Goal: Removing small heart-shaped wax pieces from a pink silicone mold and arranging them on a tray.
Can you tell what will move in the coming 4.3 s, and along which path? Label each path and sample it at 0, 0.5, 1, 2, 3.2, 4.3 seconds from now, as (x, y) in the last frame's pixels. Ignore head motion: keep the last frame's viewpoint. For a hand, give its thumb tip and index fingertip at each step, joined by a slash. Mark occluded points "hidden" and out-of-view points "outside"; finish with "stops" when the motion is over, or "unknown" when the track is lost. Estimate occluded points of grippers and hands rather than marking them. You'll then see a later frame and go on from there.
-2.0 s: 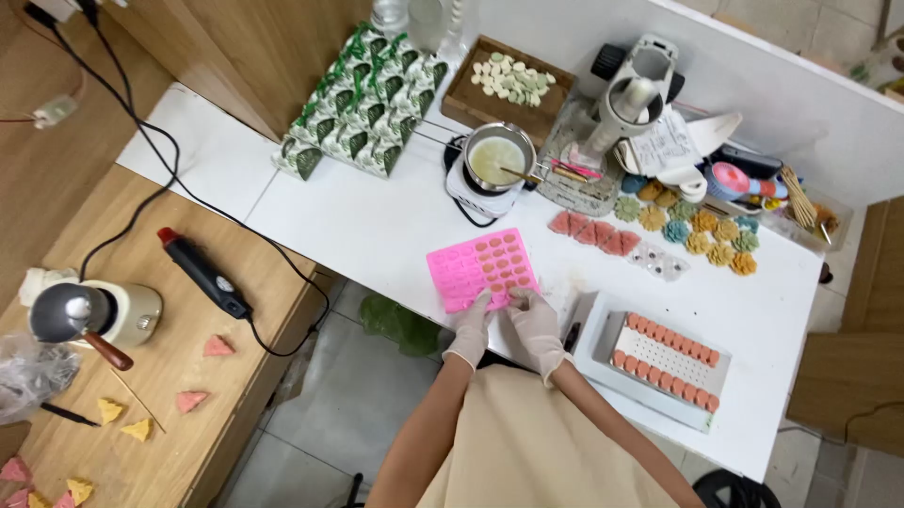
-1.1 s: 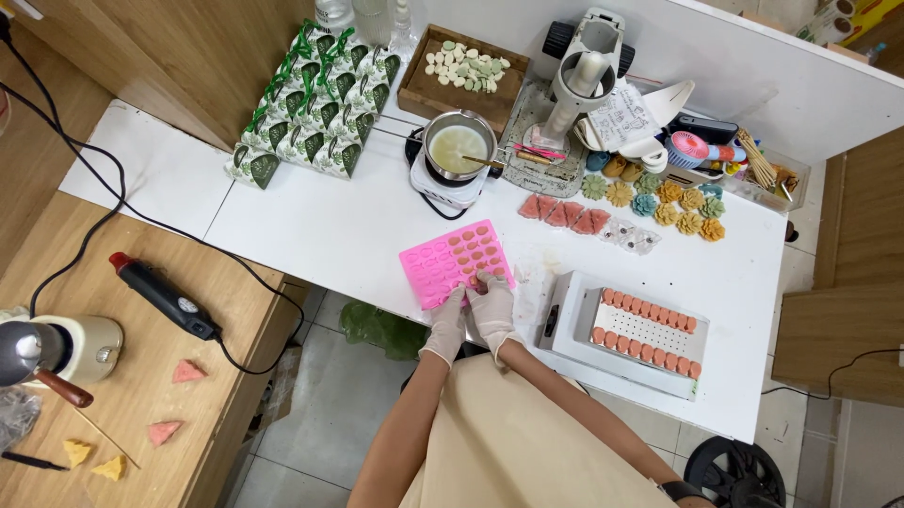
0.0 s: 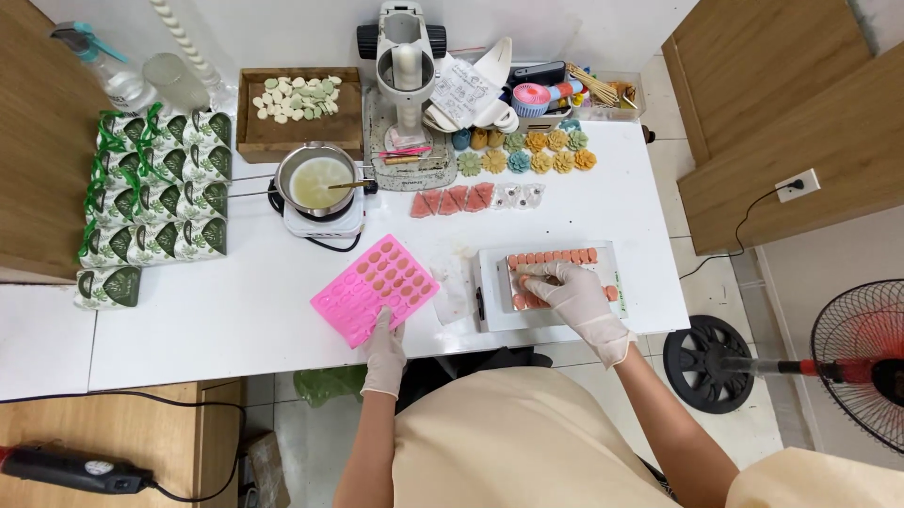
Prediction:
right hand: (528, 282)/(521, 272) (525, 283)/(521, 278) (527, 287)/(524, 277) (528, 291)/(521, 278) (472, 309)/(466, 288) (389, 311)/(389, 290)

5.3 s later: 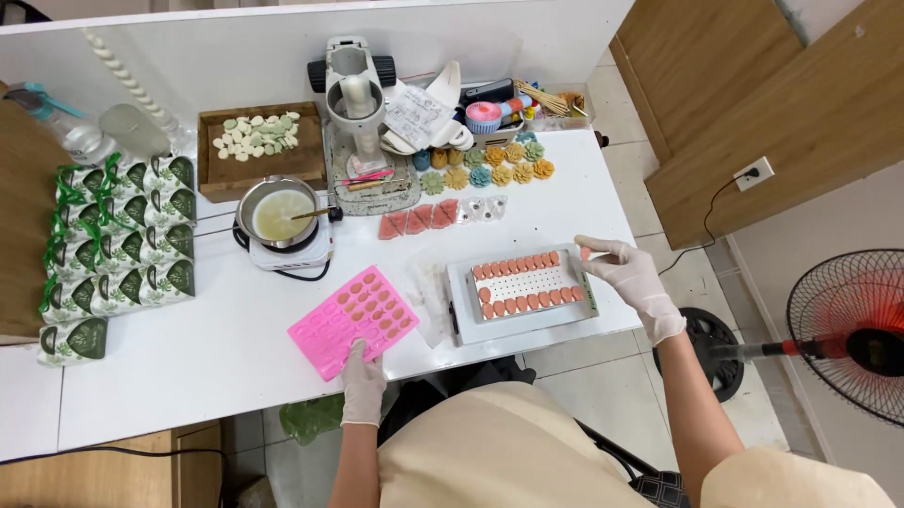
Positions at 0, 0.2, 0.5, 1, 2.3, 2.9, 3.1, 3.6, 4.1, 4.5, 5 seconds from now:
coral wax heart: (585, 253) (571, 258) (563, 255) stops
coral wax heart: hidden hidden hidden hidden (360, 319) (364, 321) (369, 316) (485, 285) stops
right hand: (586, 263)/(586, 239) (571, 270)/(566, 247) (562, 269)/(556, 248) (560, 270)/(555, 247) (366, 331)/(355, 307) (361, 329)/(357, 309) (362, 323)/(360, 310) (486, 288)/(479, 273) (493, 285)/(492, 277) (498, 281)/(498, 272) (489, 288)/(492, 275)

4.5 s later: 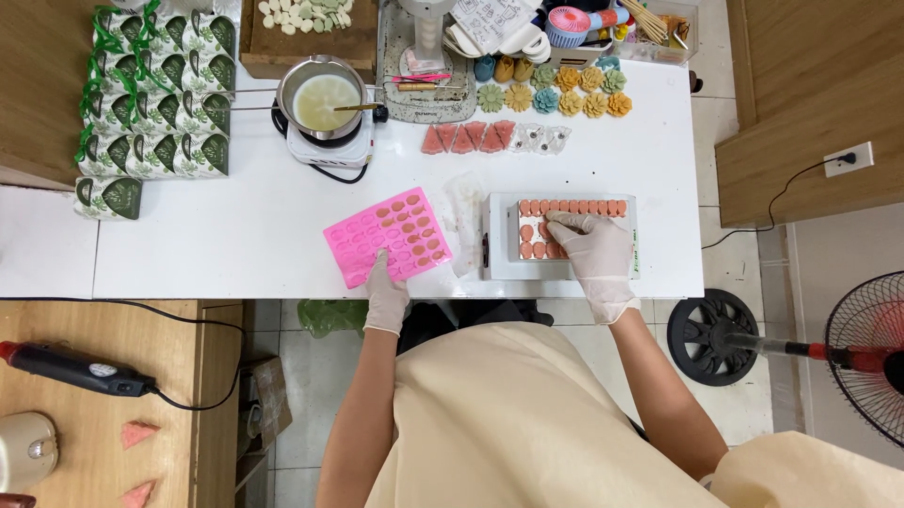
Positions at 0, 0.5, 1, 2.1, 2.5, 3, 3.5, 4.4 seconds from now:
left hand: (383, 250)/(383, 251) (383, 251)/(383, 252) (383, 251)/(384, 251) (380, 251)/(378, 250) (492, 298)/(465, 267) (518, 293)/(513, 292) (304, 205)/(301, 198) (362, 238)/(317, 250)
right hand: (554, 225)/(554, 216) (542, 231)/(547, 217) (562, 216)/(561, 206) (557, 209)/(556, 195) (554, 151)/(478, 134) (466, 119)/(408, 104) (380, 224)/(396, 227) (375, 309)/(383, 305)

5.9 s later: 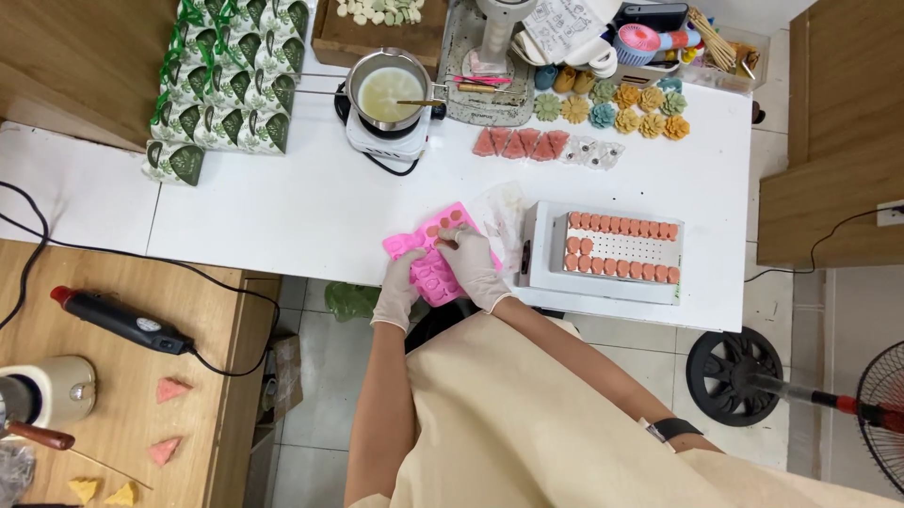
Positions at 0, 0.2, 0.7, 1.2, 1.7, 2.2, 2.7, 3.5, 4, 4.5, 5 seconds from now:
coral wax heart: (448, 243) (447, 243) (455, 232) (698, 232) (681, 226) (677, 226) (674, 223) (680, 228) (674, 235) stops
right hand: (439, 244)/(440, 230) (436, 250)/(441, 233) (451, 236)/(450, 222) (704, 236)/(705, 216) (688, 221)/(686, 217) (687, 221)/(684, 216) (689, 219)/(687, 215) (695, 221)/(689, 218) (556, 238)/(547, 230) (435, 256)/(438, 230) (427, 245)/(432, 228)

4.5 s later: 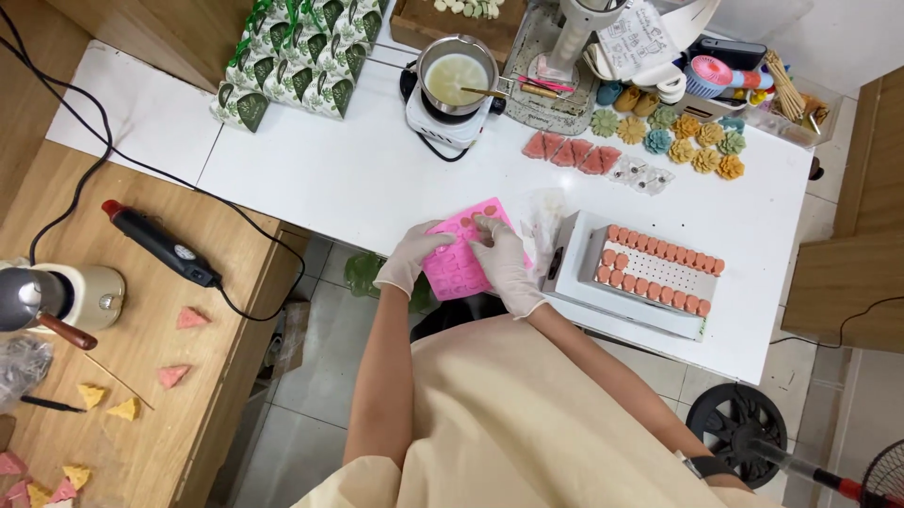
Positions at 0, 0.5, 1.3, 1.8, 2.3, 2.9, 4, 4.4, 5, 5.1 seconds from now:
pink silicone mold: (473, 250) (474, 246) (467, 241) (464, 237) (465, 235) (457, 232) (441, 218) stops
coral wax heart: hidden (473, 227) (630, 253) (639, 261) stops
left hand: (453, 238)/(454, 226) (451, 238)/(460, 225) (438, 225)/(439, 207) (433, 225)/(433, 208) (432, 222)/(432, 207) (426, 213)/(425, 196) (464, 240)/(458, 236) stops
right hand: (472, 241)/(478, 217) (465, 229)/(473, 214) (639, 254)/(638, 246) (648, 260)/(646, 253) (647, 260)/(645, 253) (670, 239)/(661, 235) (485, 244)/(491, 219) (474, 248)/(483, 226) (475, 238)/(486, 223) (476, 238)/(485, 224)

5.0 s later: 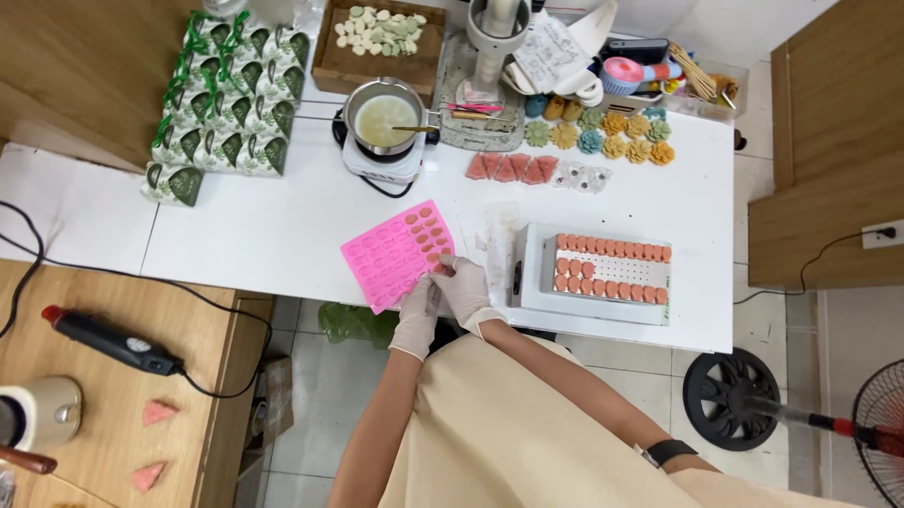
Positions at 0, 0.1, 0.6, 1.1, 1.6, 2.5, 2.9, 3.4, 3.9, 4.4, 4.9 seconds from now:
pink silicone mold: (400, 255) (398, 257) (401, 255) (398, 260) (401, 255) (397, 260) (403, 257) (405, 258) (418, 261) (406, 264) (405, 267)
coral wax heart: (435, 268) (437, 270) (447, 267) (518, 305) (689, 274) (663, 265) (666, 267) (669, 271) (666, 275) (663, 280) (660, 285)
right hand: (433, 273)/(441, 256) (434, 273)/(441, 257) (440, 271)/(446, 256) (510, 312)/(503, 292) (691, 274)/(686, 263) (661, 267)/(659, 261) (663, 269)/(662, 262) (672, 273)/(670, 265) (630, 249)/(628, 236) (441, 275)/(435, 253) (437, 280)/(431, 255)

